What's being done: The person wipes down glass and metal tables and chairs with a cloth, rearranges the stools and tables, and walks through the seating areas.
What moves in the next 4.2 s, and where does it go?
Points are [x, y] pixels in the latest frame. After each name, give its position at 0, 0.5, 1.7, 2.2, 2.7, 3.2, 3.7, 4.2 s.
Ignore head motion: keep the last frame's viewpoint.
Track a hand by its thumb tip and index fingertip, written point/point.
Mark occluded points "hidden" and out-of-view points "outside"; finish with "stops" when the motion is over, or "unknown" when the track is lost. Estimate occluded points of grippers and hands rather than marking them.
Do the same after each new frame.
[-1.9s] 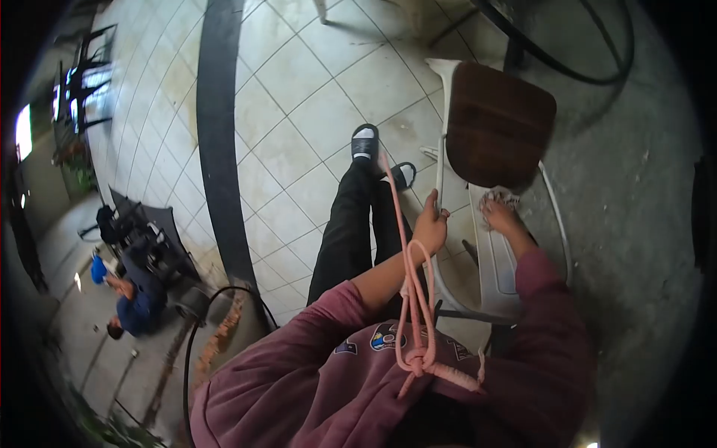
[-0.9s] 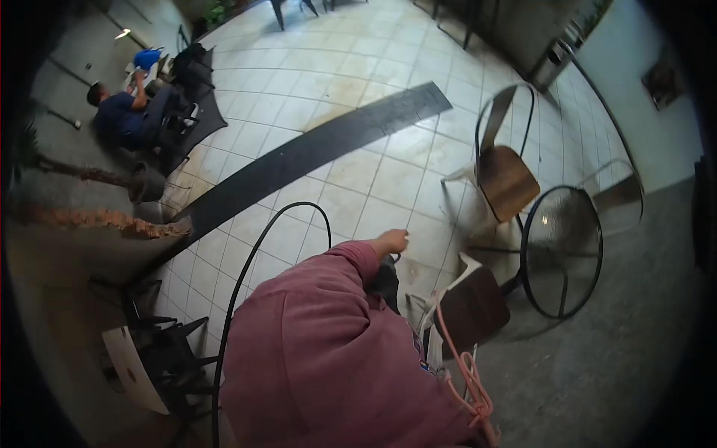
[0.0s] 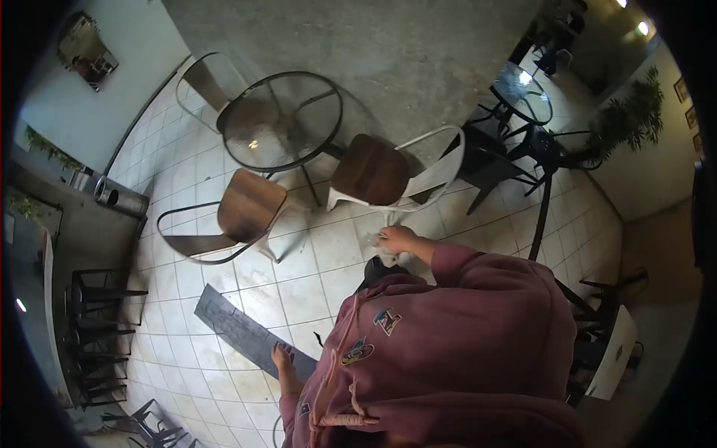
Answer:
beige cleaning cloth: [379, 246] [297, 230] [157, 238] [130, 207] [114, 185] [117, 140] [123, 105] [148, 109]
left hand: [279, 344]/[278, 340] [245, 358]/[247, 355] [131, 313]/[133, 312] [108, 269]/[111, 269] [108, 259]/[111, 261] [95, 190]/[99, 192] [103, 169]/[105, 169] [111, 111]/[113, 114]
right hand: [379, 242]/[385, 238] [283, 224]/[291, 219] [155, 231]/[153, 217] [172, 205]/[175, 202] [114, 177]/[117, 172] [145, 159]/[148, 157] [122, 102]/[125, 102] [149, 105]/[152, 105]

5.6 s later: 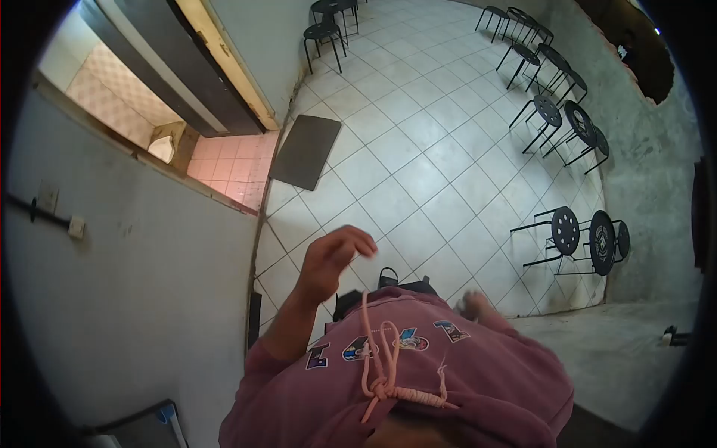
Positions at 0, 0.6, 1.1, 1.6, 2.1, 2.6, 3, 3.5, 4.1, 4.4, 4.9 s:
beige cleaning cloth: [464, 309] [429, 158] [448, 117] [416, 19] outside outside outside [349, 16] [338, 20] [338, 18] outside
black perforated round stool: [322, 31] [322, 31] [322, 31] [322, 31] [322, 31] [322, 31] [322, 31] [322, 31] [322, 24] [322, 22] [323, 17]
left hand: [351, 244]/[366, 251] outside outside outside outside outside outside [317, 29]/[317, 33] [314, 29]/[314, 33] [314, 30]/[314, 34] outside
right hand: [463, 304]/[467, 300] [438, 146]/[444, 150] [448, 113]/[454, 116] [419, 17]/[424, 20] [433, 33]/[436, 38] outside outside [341, 17]/[339, 19] [334, 19]/[334, 20] [334, 18]/[334, 18] outside

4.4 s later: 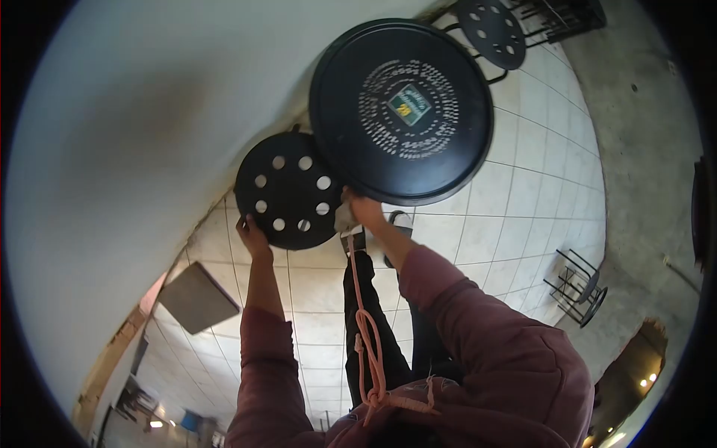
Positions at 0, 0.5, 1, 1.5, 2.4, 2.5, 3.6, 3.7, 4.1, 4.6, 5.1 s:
beige cleaning cloth: [346, 217] [502, 198] [517, 75] [504, 94] [517, 162] [529, 218] [435, 417] [442, 416] [488, 395] [538, 381] [513, 383]
black perforated round stool: [290, 190] [306, 178] [306, 178] [306, 178] [306, 178] [306, 178] hidden hidden hidden hidden hidden
black perforated round stool: [491, 31] [491, 31] [493, 31] [483, 46] [487, 59] stops
left hand: [248, 216]/[246, 215] [431, 144]/[430, 119] [456, 97]/[439, 73] [455, 97]/[438, 72] [463, 97]/[449, 74] [469, 102]/[454, 76] [554, 338]/[553, 328] [548, 344]/[544, 335] [558, 317]/[557, 310] [600, 303]/[597, 299] [591, 312]/[588, 309]
right hand: [345, 191]/[350, 181] [513, 170]/[508, 179] [525, 56]/[519, 61] [516, 76]/[517, 77] [529, 158]/[525, 156] [535, 211]/[533, 208] [447, 417]/[439, 416] [455, 415]/[448, 413] [500, 391]/[493, 388] [539, 383]/[538, 380] [518, 381]/[514, 380]

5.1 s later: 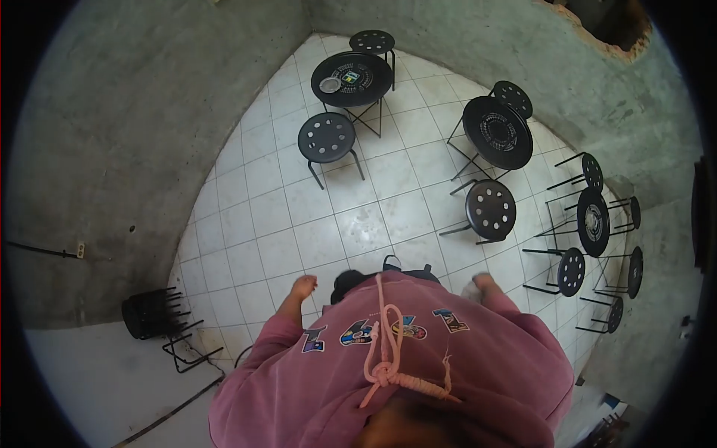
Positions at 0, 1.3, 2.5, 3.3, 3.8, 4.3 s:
beige cleaning cloth: [473, 292] [400, 101] [384, 104] [374, 110] [373, 111] [405, 80]
left hand: [315, 277]/[316, 279] [339, 106]/[337, 108] [324, 90]/[318, 98] [315, 151]/[305, 159] [327, 141]/[314, 144] [340, 125]/[319, 134]
right hand: [473, 280]/[473, 281] [392, 92]/[396, 93] [382, 93]/[387, 99] [376, 98]/[374, 103] [373, 98]/[372, 104] [401, 73]/[402, 73]

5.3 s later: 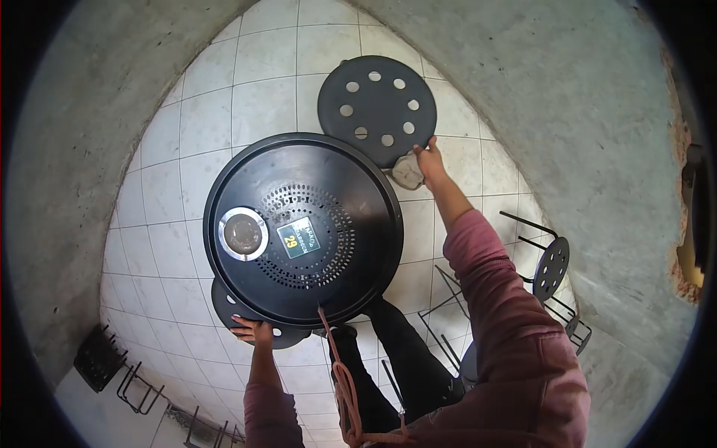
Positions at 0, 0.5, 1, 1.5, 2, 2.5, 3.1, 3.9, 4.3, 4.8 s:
beige cleaning cloth: [407, 171] [405, 207] [412, 398] [404, 417] [416, 409] [410, 432] outside outside outside outside
black perforated round stool: [376, 111] [371, 127] [380, 135] stops
black perforated round stool: [472, 364] [472, 364] [472, 364] [448, 402] [452, 400] [445, 391] [445, 391] [445, 391] [445, 391] hidden
left hand: [264, 317]/[231, 319] [264, 318]/[232, 316] [280, 328]/[261, 331] [438, 360]/[442, 342] [470, 356]/[478, 339] [449, 369]/[443, 352] [443, 380]/[444, 368] outside/[421, 446] outside/[445, 442] outside
right hand: [416, 146]/[428, 136] [408, 178]/[427, 167] [418, 392]/[413, 391] [420, 417]/[415, 422] [426, 408]/[423, 419] [423, 431]/[420, 428] outside outside outside outside

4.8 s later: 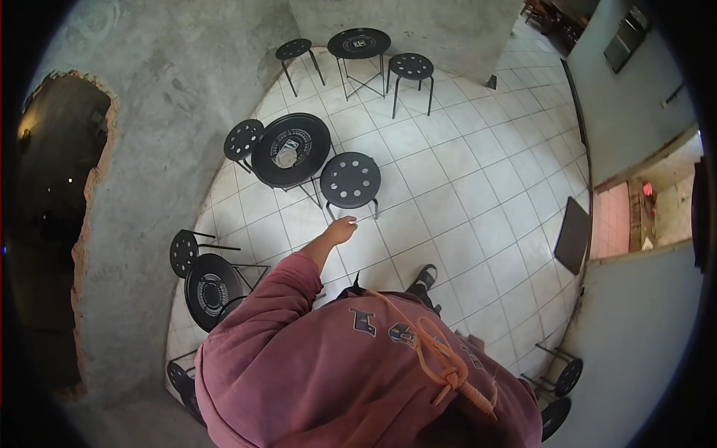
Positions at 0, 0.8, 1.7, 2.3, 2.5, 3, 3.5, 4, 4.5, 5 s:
beige cleaning cloth: [438, 289] [484, 154] [422, 47] [398, 64] [397, 80] [397, 80] [399, 74] [394, 69] stops
black perforated round stool: [294, 49] [294, 49] [294, 49] [294, 49] [294, 49] [294, 49] [295, 50] [307, 53] [315, 47] [318, 47]
left hand: [356, 228]/[354, 223] [376, 160]/[372, 163] [349, 102]/[348, 101] [292, 80]/[293, 81] [304, 53]/[304, 56] [312, 49]/[310, 55] [302, 51]/[304, 52] [313, 55]/[313, 58] [322, 50]/[319, 54] [324, 51]/[330, 52]
right hand: [463, 338]/[467, 341] [493, 140]/[492, 144] [418, 41]/[422, 46] [392, 59]/[395, 66] [396, 76]/[396, 79] [408, 73]/[405, 78] [407, 67]/[404, 71] [401, 64]/[396, 67] stops

